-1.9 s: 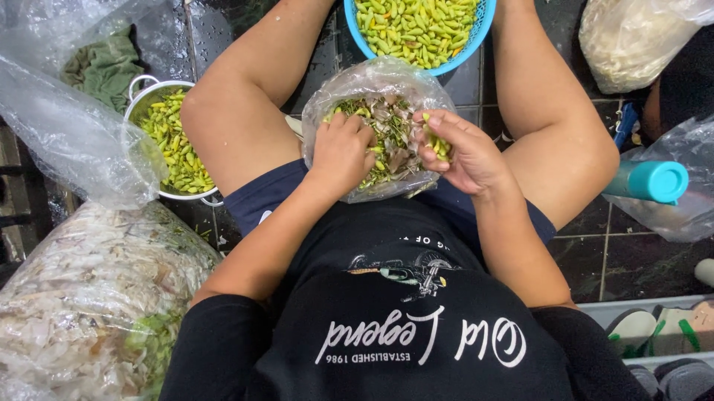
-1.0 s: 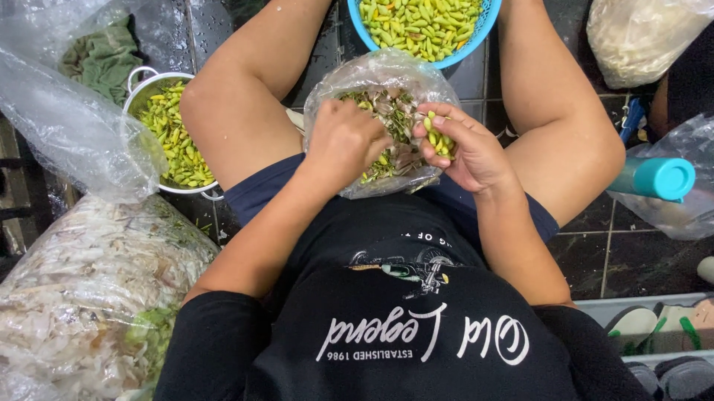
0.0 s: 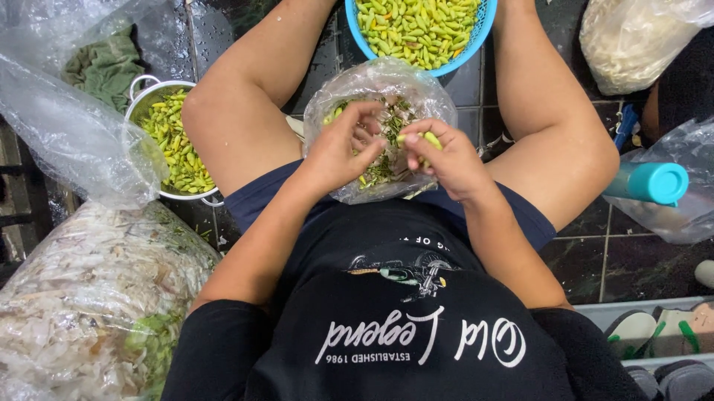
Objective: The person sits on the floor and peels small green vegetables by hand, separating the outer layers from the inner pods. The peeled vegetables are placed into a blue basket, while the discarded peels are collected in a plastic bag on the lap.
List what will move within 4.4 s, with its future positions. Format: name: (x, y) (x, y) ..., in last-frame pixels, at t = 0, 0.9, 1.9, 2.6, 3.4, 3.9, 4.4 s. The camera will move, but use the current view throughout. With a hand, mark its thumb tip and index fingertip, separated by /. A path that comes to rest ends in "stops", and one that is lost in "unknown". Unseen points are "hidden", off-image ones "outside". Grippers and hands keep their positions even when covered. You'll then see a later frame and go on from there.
handful of green chili peppers: (431, 145) (421, 143) (421, 150) (413, 155) hidden hidden hidden
green chili pepper: hidden hidden (372, 153) (398, 140) hidden hidden hidden
green chili pepper: hidden hidden hidden hidden hidden (370, 142) (375, 165)
left hand: (380, 150)/(374, 108) (374, 150)/(374, 147) (369, 162)/(370, 157) (367, 156)/(373, 135) (345, 152)/(348, 145) (368, 148)/(368, 134) (371, 149)/(369, 152)
right hand: (408, 139)/(403, 132) (400, 144)/(396, 132) (406, 141)/(401, 134) (403, 134)/(398, 138) outside (373, 154)/(375, 140) (379, 168)/(387, 132)

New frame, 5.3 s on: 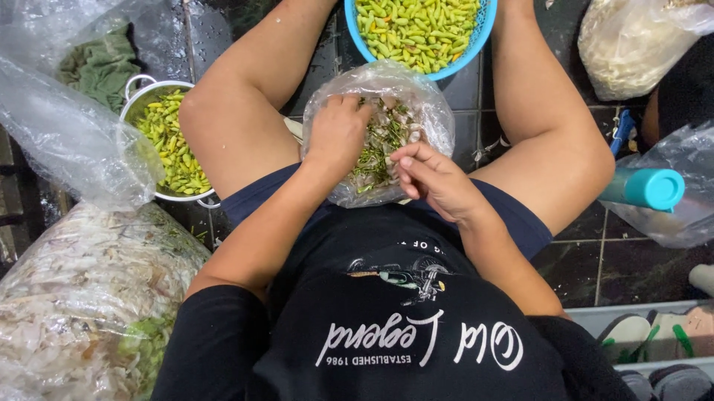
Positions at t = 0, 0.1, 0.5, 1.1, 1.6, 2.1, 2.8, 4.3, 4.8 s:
handful of green chili peppers: hidden hidden hidden hidden (402, 156) (408, 164) hidden (420, 158) (419, 158)
left hand: (362, 119)/(366, 111) (365, 120)/(367, 114) (374, 150)/(376, 143) (374, 151)/(375, 150) (336, 132)/(334, 128) (348, 130)/(342, 127) (378, 158)/(387, 153) (365, 150)/(360, 141) (378, 176)/(370, 150)
right hand: (404, 161)/(392, 155) (402, 159)/(388, 157) (407, 157)/(393, 145) (383, 167)/(385, 156) (402, 158)/(390, 141) (402, 149)/(393, 141) (390, 146)/(387, 149) (399, 153)/(394, 141) (390, 157)/(389, 161)

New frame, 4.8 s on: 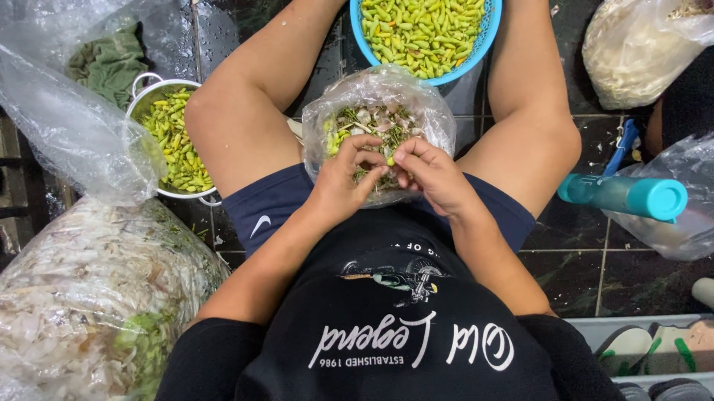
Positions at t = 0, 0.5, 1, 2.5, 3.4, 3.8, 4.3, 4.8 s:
handful of green chili peppers: (425, 154) (423, 154) (415, 159) (404, 158) (416, 153) (400, 163) (401, 163) (410, 159)
left hand: (384, 170)/(378, 143) (357, 156)/(351, 154) (340, 122)/(339, 131) (372, 166)/(367, 142) (366, 160)/(372, 144) (379, 159)/(377, 154) (382, 162)/(382, 162) (355, 154)/(351, 150)
right hand: (397, 152)/(396, 157) (428, 145)/(423, 137) (415, 146)/(410, 142) (388, 158)/(385, 150) (398, 156)/(398, 147) (382, 169)/(384, 155) (404, 144)/(398, 156) (412, 150)/(409, 144)

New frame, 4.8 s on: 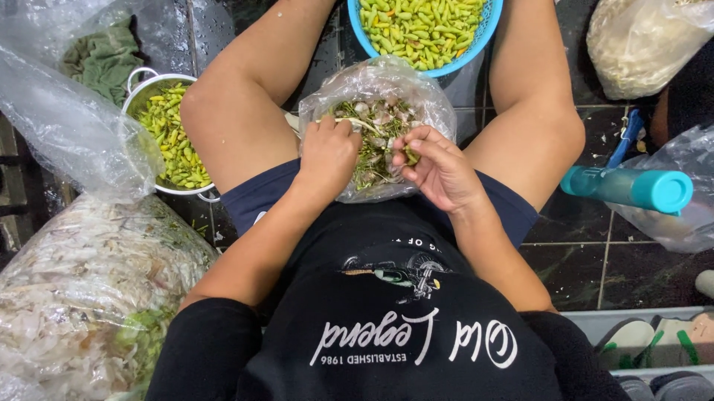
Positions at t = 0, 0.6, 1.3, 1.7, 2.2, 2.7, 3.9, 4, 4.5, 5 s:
handful of green chili peppers: (411, 155) (414, 146) (413, 148) (417, 144) (410, 154) (406, 155) (418, 155) (417, 157) (421, 149) (423, 144)
green chili pepper: hidden (370, 141) (387, 154) hidden hidden hidden hidden hidden hidden hidden
green chili pepper: hidden hidden hidden hidden (357, 140) (382, 161) hidden hidden hidden hidden
left hand: (354, 150)/(351, 146) (373, 151)/(364, 143) (380, 165)/(380, 159) (325, 143)/(325, 143) (355, 147)/(345, 147) (375, 167)/(378, 163) (340, 137)/(337, 140) (342, 134)/(338, 137) (353, 140)/(346, 134) (369, 148)/(362, 118)
right hand: (412, 146)/(409, 139) (399, 148)/(398, 139) (396, 144)/(395, 143) (422, 129)/(414, 127) (409, 139)/(405, 134) (388, 156)/(386, 149) (417, 140)/(409, 137) (415, 141)/(408, 138) (419, 134)/(412, 130) (411, 138)/(409, 131)

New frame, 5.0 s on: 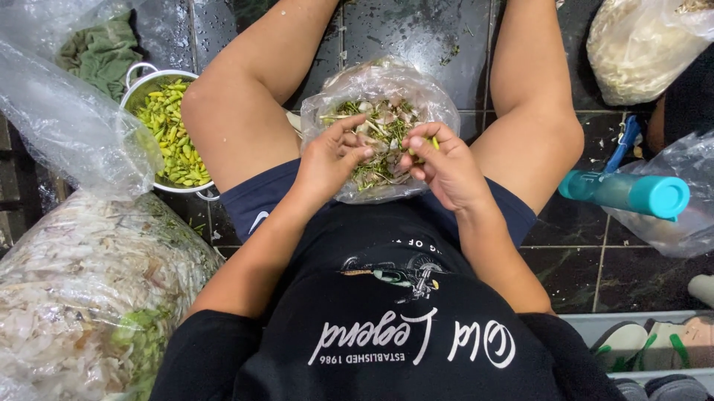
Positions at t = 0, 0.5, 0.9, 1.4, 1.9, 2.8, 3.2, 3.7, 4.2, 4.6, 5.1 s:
handful of green chili peppers: (425, 148) (411, 159) (419, 155) (414, 162) (413, 163) (424, 151) (412, 156) (434, 140) (511, 84) (405, 149) (420, 148)
green chili pepper: hidden hidden hidden hidden hidden hidden hidden hidden (390, 151) (402, 143) (417, 134)
left hand: (370, 151)/(364, 120) (377, 146)/(379, 143) (343, 140)/(344, 124) (346, 153)/(341, 156) (349, 153)/(345, 151) (381, 155)/(375, 111) (377, 147)/(366, 111) (378, 170)/(376, 165) (382, 163)/(390, 147) (377, 154)/(378, 118) (343, 156)/(342, 155)
right hand: (413, 141)/(411, 135) (388, 160)/(390, 150) (416, 152)/(404, 138) (412, 143)/(403, 144) (409, 143)/(401, 143) (402, 149)/(400, 138) (391, 154)/(388, 142) (448, 113)/(429, 112) (530, 60)/(511, 58) (384, 151)/(386, 142) (417, 140)/(408, 131)

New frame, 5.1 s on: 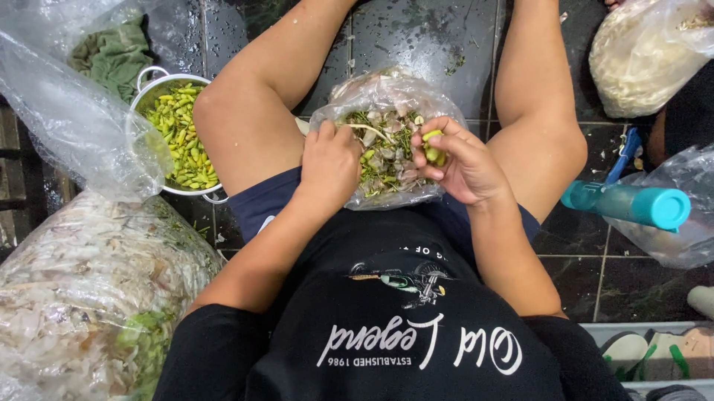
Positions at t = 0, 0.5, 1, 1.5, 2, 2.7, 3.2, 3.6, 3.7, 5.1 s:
handful of green chili peppers: (434, 148) (431, 151) (419, 156) (415, 168) (426, 152) (432, 153) (430, 160) (447, 152) (447, 153) (440, 163)
green chili pepper: hidden (383, 135) (399, 144) (397, 137) hidden hidden hidden hidden hidden hidden
left hand: (356, 156)/(355, 155) (384, 157)/(374, 150) (393, 168)/(386, 157) (391, 161)/(393, 158) (391, 167)/(390, 163) (407, 157)/(408, 155) (404, 161)/(408, 158) (384, 148)/(396, 146) (387, 156)/(395, 156) (372, 155)/(377, 148)
right hand: (431, 141)/(423, 131) (411, 145)/(410, 138) (394, 156)/(396, 150) (405, 154)/(400, 153) (426, 141)/(416, 138) (421, 140)/(413, 138) (422, 147)/(411, 147) (445, 135)/(437, 131) (448, 137)/(439, 132) (425, 162)/(425, 153)

